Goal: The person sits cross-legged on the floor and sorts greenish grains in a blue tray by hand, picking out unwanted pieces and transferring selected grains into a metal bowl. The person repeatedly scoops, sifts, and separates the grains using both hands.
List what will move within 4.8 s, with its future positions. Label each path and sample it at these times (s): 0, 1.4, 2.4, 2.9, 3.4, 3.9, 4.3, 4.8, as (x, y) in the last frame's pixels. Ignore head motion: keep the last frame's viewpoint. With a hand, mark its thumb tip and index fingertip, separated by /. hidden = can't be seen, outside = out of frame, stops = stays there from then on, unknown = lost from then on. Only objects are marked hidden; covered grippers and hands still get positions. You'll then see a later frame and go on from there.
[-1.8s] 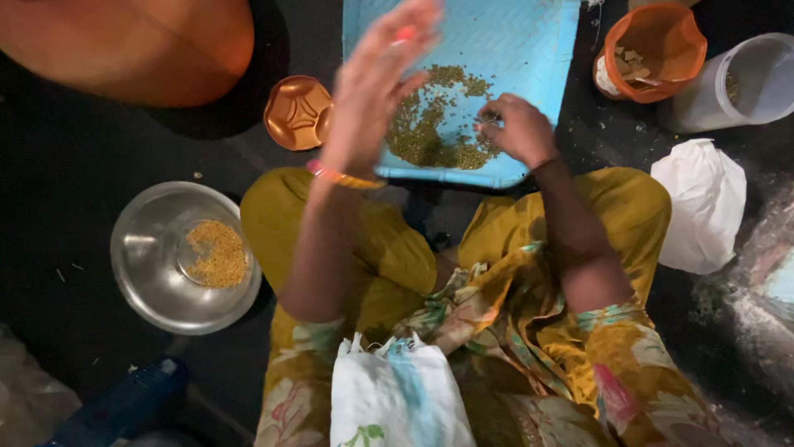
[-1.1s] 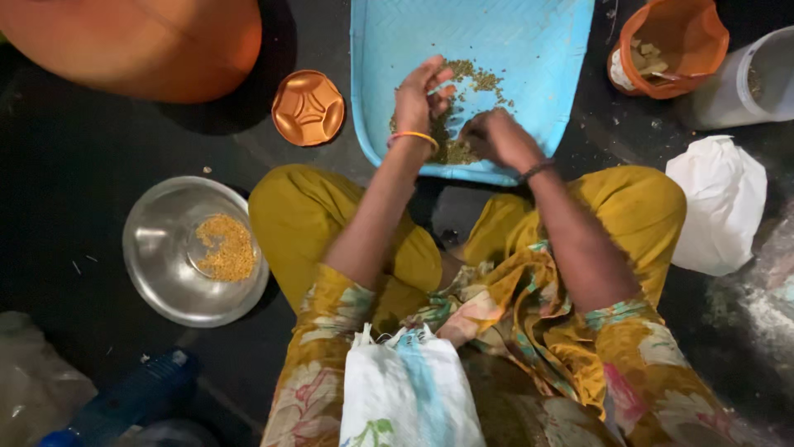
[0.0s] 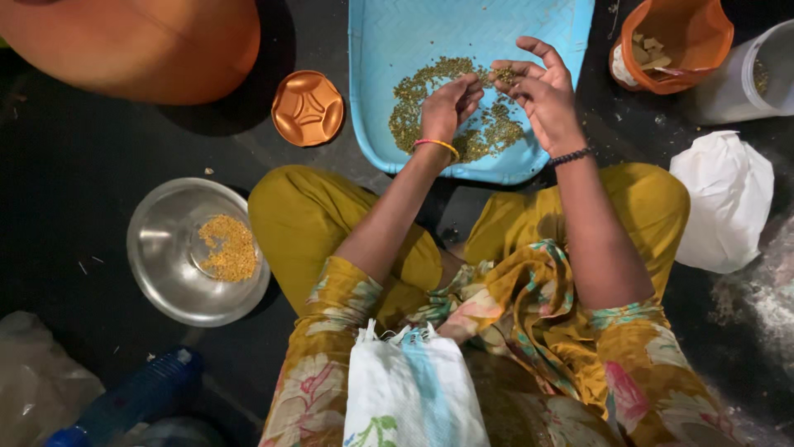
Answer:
green grains: (496, 79) (493, 92) (495, 95) (489, 96) (481, 99) (479, 100) (482, 100) (488, 99)
left hand: (459, 80)/(473, 76) (481, 92)/(478, 91) (484, 88)/(474, 76) (469, 84)/(463, 86) (464, 87)/(458, 90) (470, 91)/(466, 94) (476, 88)/(471, 92) (486, 99)/(484, 86)
right hand: (516, 80)/(520, 44) (503, 93)/(502, 52) (521, 81)/(505, 58) (506, 81)/(502, 66) (484, 95)/(483, 83) (481, 97)/(482, 89) (491, 92)/(497, 95) (497, 84)/(498, 92)

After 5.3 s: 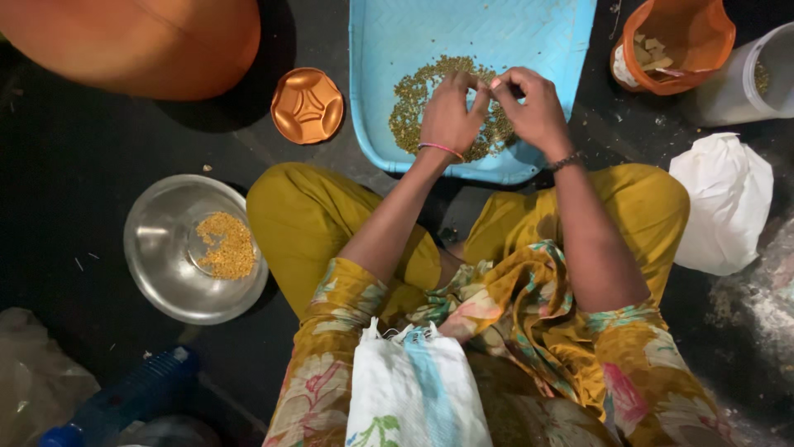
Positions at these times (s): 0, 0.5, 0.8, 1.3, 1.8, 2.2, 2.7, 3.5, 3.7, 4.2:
left hand: (485, 90)/(478, 87) (485, 89)/(478, 96) (480, 87)/(475, 93) (477, 84)/(476, 94) (484, 83)/(484, 79) (490, 86)/(490, 75) (485, 78)/(478, 79) stops
right hand: (493, 81)/(498, 86) (492, 94)/(491, 88) (490, 91)/(489, 84) (491, 86)/(494, 85) (514, 60)/(513, 78) (498, 73)/(501, 86) (495, 81)/(493, 75) (492, 88)/(495, 83) stops

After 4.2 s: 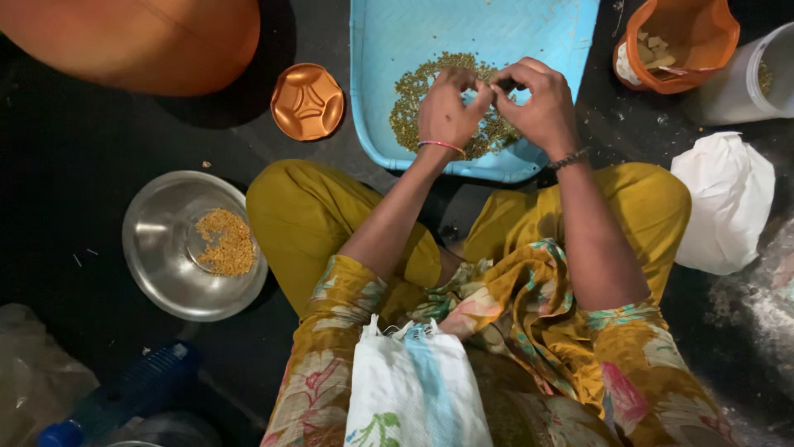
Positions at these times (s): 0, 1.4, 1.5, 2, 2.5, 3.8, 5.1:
green grains: (489, 94) (487, 106) (487, 106) (457, 106) (457, 106) (484, 122) (491, 88)
left hand: (486, 87)/(477, 83) (487, 107)/(483, 101) (485, 109)/(484, 103) (485, 77)/(490, 68) (485, 87)/(489, 75) (485, 88)/(489, 73) (487, 96)/(489, 77)
right hand: (495, 87)/(495, 80) (496, 108)/(496, 96) (494, 109)/(498, 98) (583, 111)/(597, 104) (522, 113)/(518, 90) (488, 127)/(490, 118) (502, 82)/(496, 70)

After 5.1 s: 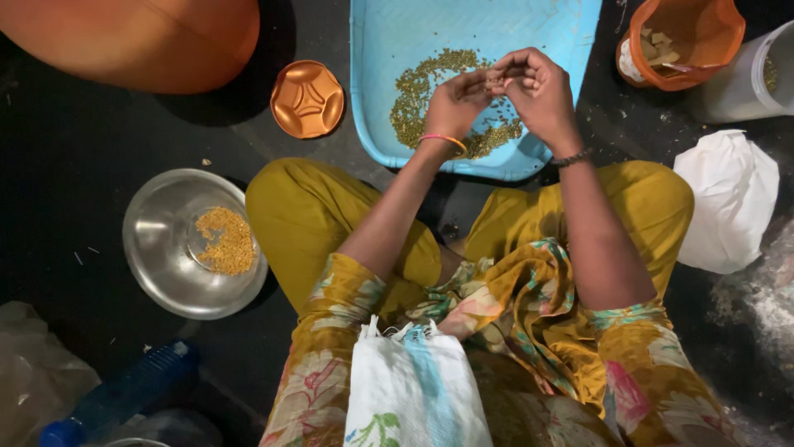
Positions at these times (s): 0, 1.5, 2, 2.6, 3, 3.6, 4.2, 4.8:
green grains: (494, 84) (466, 84) (471, 75) (474, 68) (462, 103) (473, 129) (475, 133) (480, 123)
left hand: (490, 93)/(492, 74) (445, 59)/(468, 63) (431, 48)/(477, 44) (422, 46)/(480, 35) (453, 52)/(456, 31) (454, 58)/(457, 38) (459, 64)/(465, 54) (460, 65)/(471, 63)
right hand: (505, 79)/(500, 67) (497, 89)/(496, 79) (523, 65)/(513, 54) (524, 59)/(513, 57) (511, 95)/(514, 72) (479, 148)/(475, 145) (474, 143)/(477, 142) (455, 153)/(471, 139)

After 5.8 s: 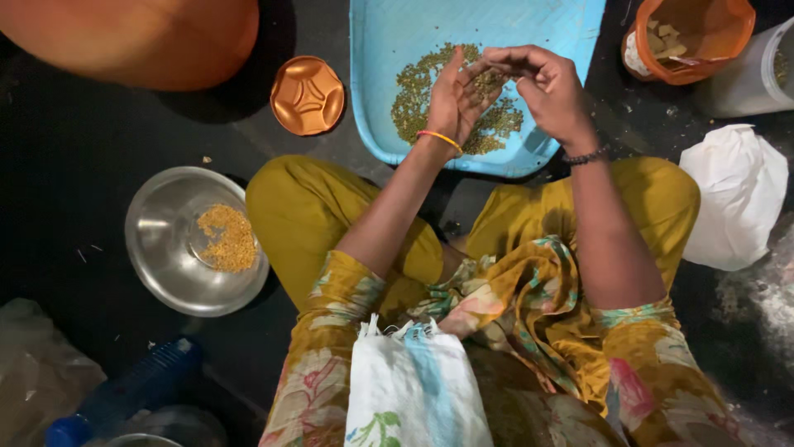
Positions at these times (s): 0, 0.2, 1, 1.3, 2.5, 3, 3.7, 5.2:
green grains: (486, 82) (489, 80) (479, 95) (480, 95) (473, 78) (478, 81) (457, 103) (457, 103)
left hand: (454, 51)/(496, 58) (454, 50)/(499, 56) (464, 57)/(501, 64) (465, 60)/(493, 74) (430, 42)/(497, 30) (456, 49)/(498, 43) (498, 77)/(501, 71) (501, 93)/(477, 52)
right hand: (515, 75)/(495, 56) (532, 52)/(519, 29) (494, 95)/(492, 92) (498, 94)/(497, 90) (547, 47)/(542, 42) (530, 58)/(526, 54) (550, 42)/(532, 22) (545, 57)/(531, 16)

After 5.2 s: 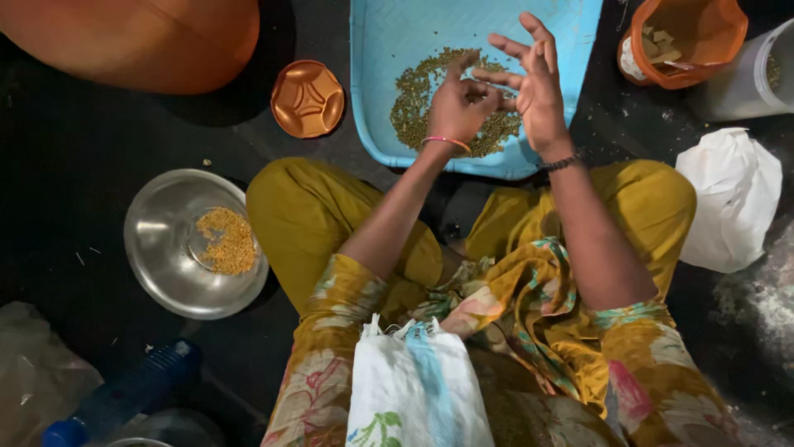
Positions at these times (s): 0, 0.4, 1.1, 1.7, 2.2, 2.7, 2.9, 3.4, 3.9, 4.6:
green grains: (454, 104) (454, 104) (454, 104) (454, 104) (454, 104) (470, 110) (474, 114) (473, 117) (486, 89) (478, 89)
left hand: (497, 95)/(474, 53) (488, 68)/(467, 33) (184, 173)/(170, 162) (241, 146)/(243, 137) (487, 85)/(492, 67) (466, 79)/(470, 70) (470, 82)/(475, 74) (469, 85)/(473, 75) (469, 84)/(470, 77) (459, 79)/(472, 91)
right hand: (540, 59)/(527, 18) (550, 41)/(539, 24) (504, 70)/(516, 47) (496, 88)/(505, 70) (487, 114)/(494, 92) (458, 149)/(469, 137) (490, 129)/(489, 121) (474, 139)/(471, 132) (489, 92)/(481, 84) (485, 89)/(485, 64)

